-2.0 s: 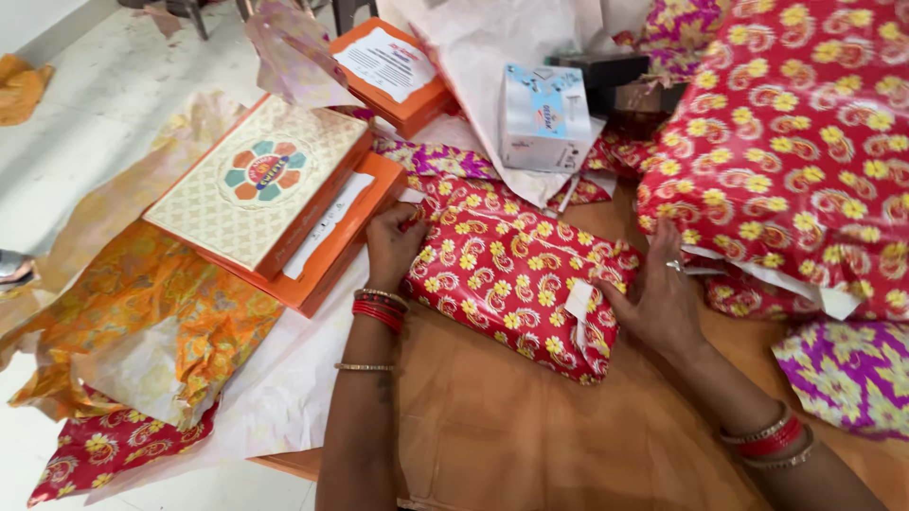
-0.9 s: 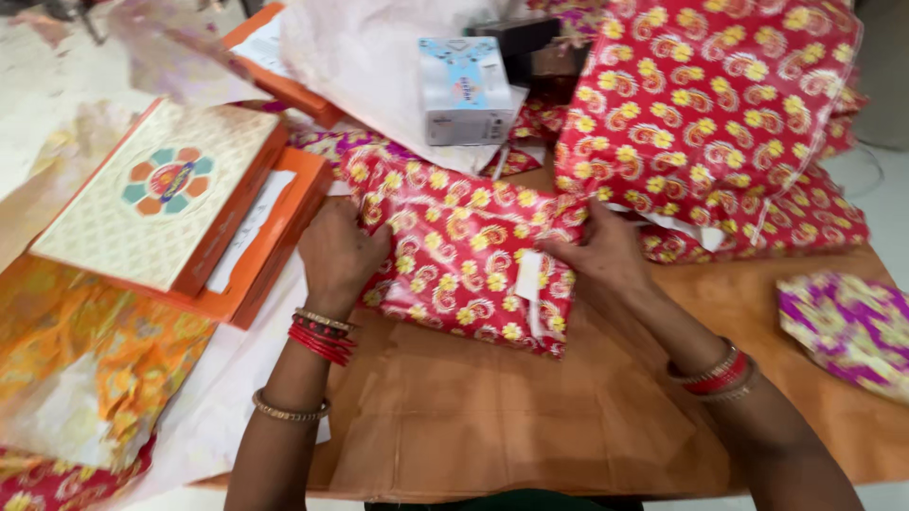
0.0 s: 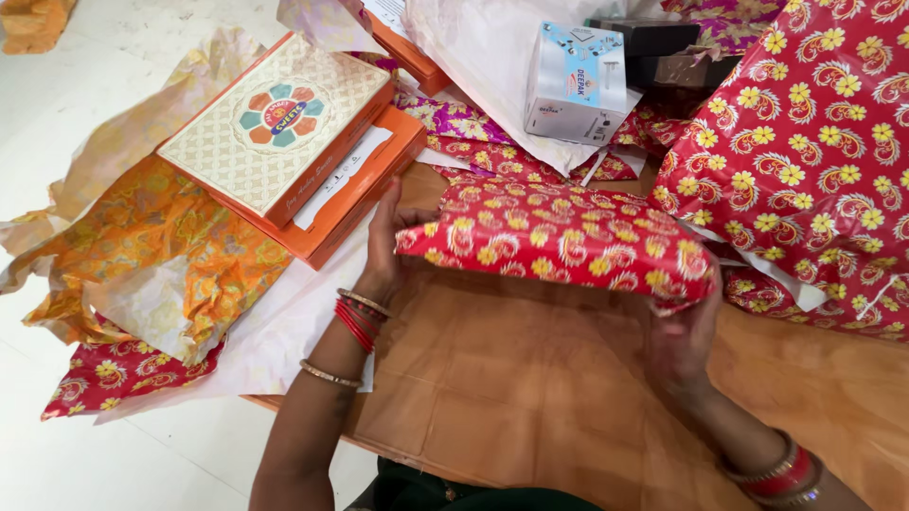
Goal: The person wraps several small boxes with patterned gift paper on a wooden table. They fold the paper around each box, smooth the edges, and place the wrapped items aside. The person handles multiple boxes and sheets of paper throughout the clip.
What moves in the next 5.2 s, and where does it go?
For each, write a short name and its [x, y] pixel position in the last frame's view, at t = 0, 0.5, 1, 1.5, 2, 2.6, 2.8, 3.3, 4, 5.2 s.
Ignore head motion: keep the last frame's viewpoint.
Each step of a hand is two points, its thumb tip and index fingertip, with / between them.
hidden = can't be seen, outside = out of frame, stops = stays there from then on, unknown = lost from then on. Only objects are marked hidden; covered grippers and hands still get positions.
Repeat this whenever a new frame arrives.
gift box wrapped in red floral paper: [554, 241] [565, 275] [799, 377] [866, 367] [787, 346] stops
blue and silver Deepak box: [577, 82] [577, 82] [577, 82] [577, 82] [577, 82] [577, 82] [577, 82] [577, 82] [577, 82] [542, 46]
left hand: [394, 190]/[436, 221] [502, 268]/[478, 241] [693, 398]/[699, 318] [775, 394]/[740, 332] [701, 302]/[684, 266] [451, 195]/[436, 186] [448, 203]/[435, 190] [444, 199]/[433, 190] [455, 168]/[439, 154] [489, 108]/[489, 107]
right hand: [673, 331]/[704, 249] [665, 321]/[649, 300] outside outside [701, 310]/[739, 230] [484, 138]/[508, 84] [483, 170]/[494, 140] [511, 154]/[522, 132] [536, 89]/[643, 60] [551, 82]/[550, 84]

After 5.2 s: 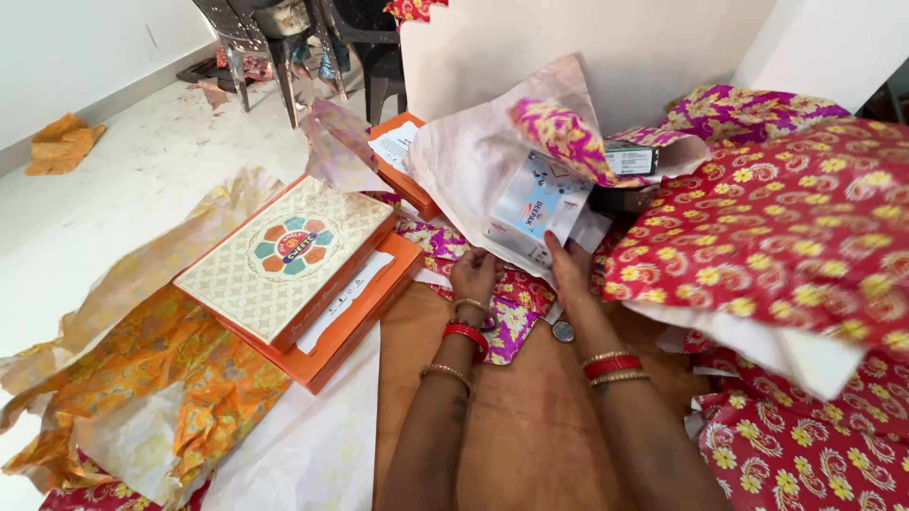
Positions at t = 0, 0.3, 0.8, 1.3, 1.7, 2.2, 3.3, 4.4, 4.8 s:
blue and silver Deepak box: [540, 206] [544, 209] [544, 211] [495, 204] [488, 204] [467, 204] [316, 232] stops
large white-backed wrapping sheet: [476, 156] [476, 156] [476, 156] [476, 156] [476, 156] [476, 156] [476, 156] [509, 189] [519, 194]
left hand: [493, 252]/[493, 251] [486, 242]/[498, 254] [501, 244]/[494, 246] [468, 239]/[471, 238] [466, 237]/[456, 228] [436, 220]/[391, 212] [453, 264]/[464, 258] [469, 288]/[467, 278] [536, 267]/[536, 246]
right hand: [549, 234]/[548, 234] [560, 241]/[556, 236] [563, 253]/[565, 240] [520, 270]/[529, 243] [504, 287]/[514, 247] [504, 291]/[539, 245] [525, 274]/[527, 251] [558, 276]/[548, 255] [563, 298]/[552, 283]

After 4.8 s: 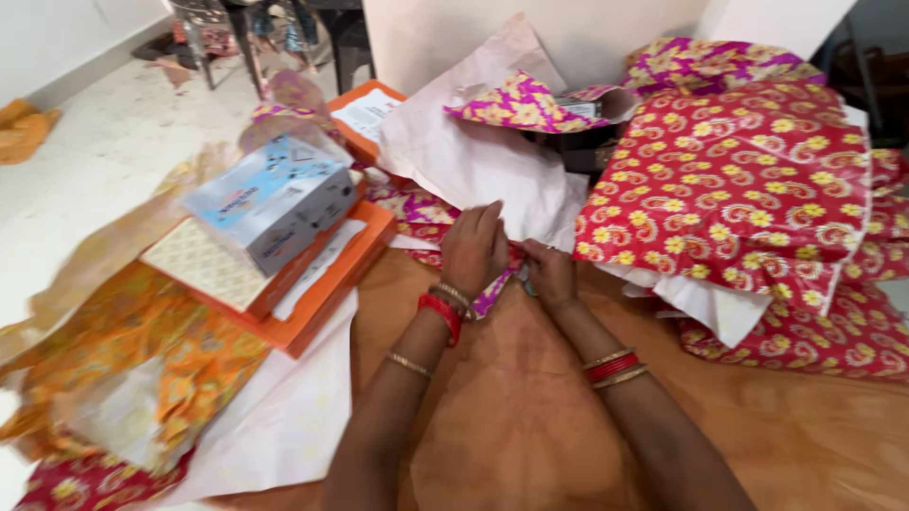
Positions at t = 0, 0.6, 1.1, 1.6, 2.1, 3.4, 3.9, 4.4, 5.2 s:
large white-backed wrapping sheet: [483, 159] [508, 142] [532, 142] [523, 141] [488, 154] [493, 286] [489, 296] stops
purple floral wrapping paper: [533, 106] [541, 98] [534, 115] [536, 111] [550, 171] [565, 311] [552, 321] [559, 326] [544, 303]
black and green box: [577, 108] [577, 107] [577, 107] [583, 104] [543, 149] [541, 283] [528, 284] [558, 308] [561, 337]
left hand: [500, 226]/[499, 205] [596, 173]/[602, 135] [588, 154]/[612, 109] [594, 174]/[613, 130] [598, 233]/[592, 203] [503, 340]/[515, 329] [499, 308]/[524, 230] [501, 342]/[545, 252] [514, 377]/[532, 296]
right hand: [529, 258]/[518, 245] [536, 260]/[529, 253] [544, 262]/[533, 260] [533, 274]/[531, 264] [515, 287]/[514, 268] [597, 472]/[571, 460] [562, 322]/[578, 262] [525, 502]/[492, 435] [600, 235]/[594, 225]

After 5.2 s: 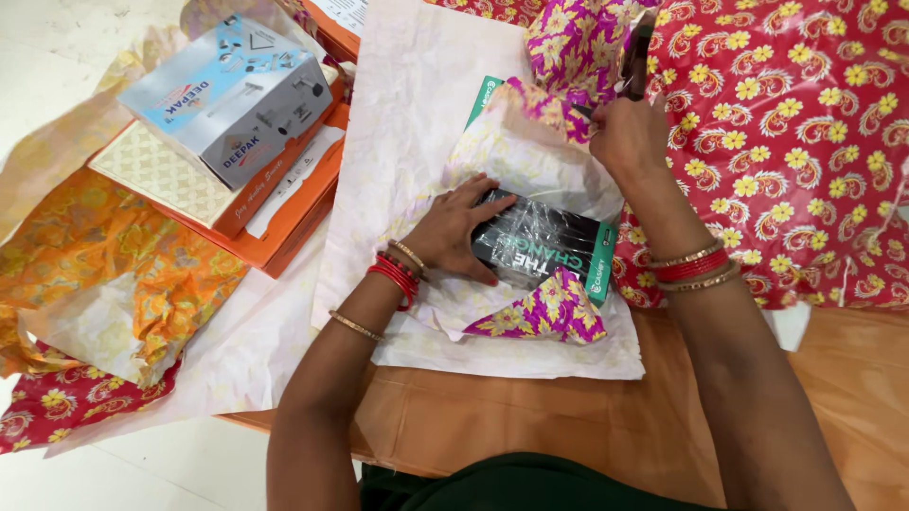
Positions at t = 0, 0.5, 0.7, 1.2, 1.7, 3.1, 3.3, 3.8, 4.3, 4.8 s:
purple floral wrapping paper: [525, 206] [514, 248] [518, 263] [515, 269] [520, 275] [515, 139] [503, 117] [499, 121] [517, 125] [493, 165]
black and green box: [540, 244] [512, 241] hidden hidden hidden hidden hidden [503, 199] [510, 199] hidden
left hand: [491, 284]/[513, 197] [411, 155]/[399, 138] [390, 131]/[389, 129] [526, 258]/[529, 207] [506, 286]/[516, 223] [380, 149]/[363, 135] [403, 169]/[416, 170] [391, 150]/[428, 143] [414, 174]/[416, 155] [391, 163]/[372, 174]
right hand: [598, 125]/[592, 113] [587, 226]/[570, 212] [557, 337]/[544, 331] [555, 270]/[549, 219] [545, 257]/[529, 236] [549, 169]/[550, 138] [563, 134]/[557, 98] [540, 139]/[530, 126] [549, 143]/[541, 132] [513, 196]/[515, 184]

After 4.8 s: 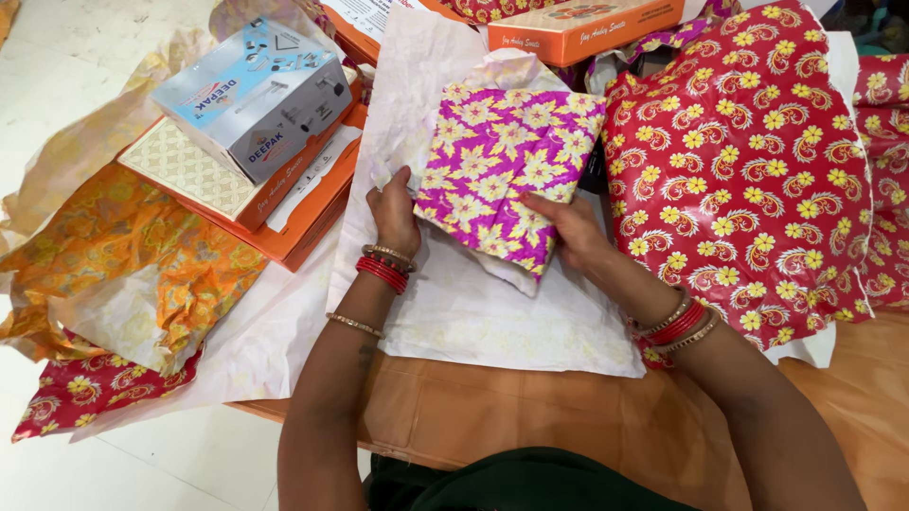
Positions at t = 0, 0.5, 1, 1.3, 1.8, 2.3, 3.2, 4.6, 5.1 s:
purple floral wrapping paper: [504, 170] [490, 201] [486, 202] [480, 218] [472, 223] [476, 228] [484, 243] [484, 234] [499, 205]
left hand: [406, 167]/[387, 178] [387, 164]/[400, 159] [386, 164]/[399, 151] [385, 155]/[397, 154] [419, 196]/[414, 163] [412, 192]/[417, 180] [407, 210]/[411, 205] [517, 284]/[506, 222] [522, 214]/[501, 198]
right hand: [524, 199]/[525, 189] [512, 257]/[537, 210] [501, 286]/[454, 204] [445, 294]/[446, 207] [461, 240]/[468, 194] [485, 197]/[493, 198] [539, 237]/[526, 220] [513, 285]/[521, 234] [529, 217]/[533, 192]

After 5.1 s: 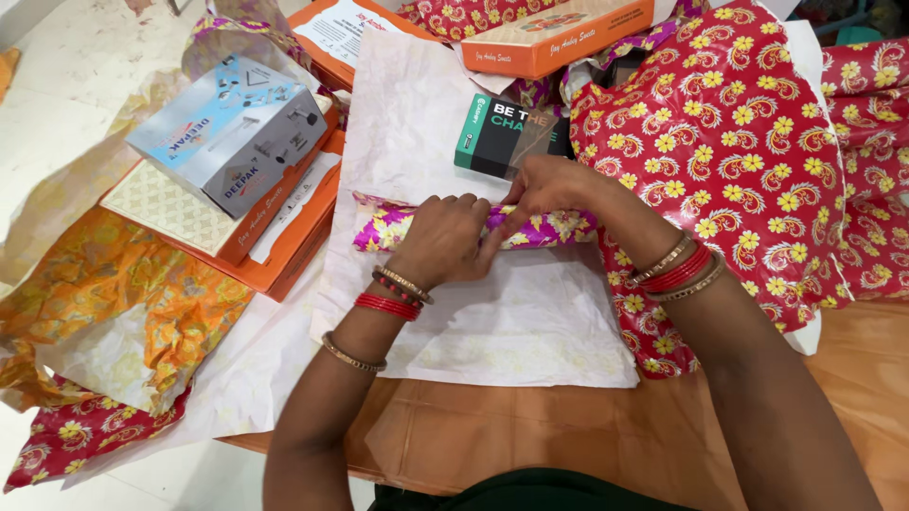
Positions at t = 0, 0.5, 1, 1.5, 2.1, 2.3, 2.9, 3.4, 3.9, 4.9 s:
purple floral wrapping paper: [480, 226] [466, 202] [528, 179] [484, 231] [488, 238] [490, 207] [459, 211] [487, 191] [462, 215] [537, 189]
left hand: [502, 234]/[481, 219] [481, 221]/[460, 182] [488, 222]/[455, 175] [507, 279]/[459, 205] [498, 264]/[492, 223] [474, 222]/[465, 209] [477, 213]/[468, 195] [481, 216]/[492, 159] [451, 232]/[466, 138] [431, 165]/[469, 155]
right hand: [510, 235]/[515, 210] [512, 156]/[574, 75] [585, 201]/[592, 119] [507, 217]/[506, 203] [520, 236]/[512, 222] [532, 187]/[552, 125] [467, 245]/[472, 186] [478, 213]/[490, 178] [452, 251]/[447, 172] [598, 199]/[630, 143]

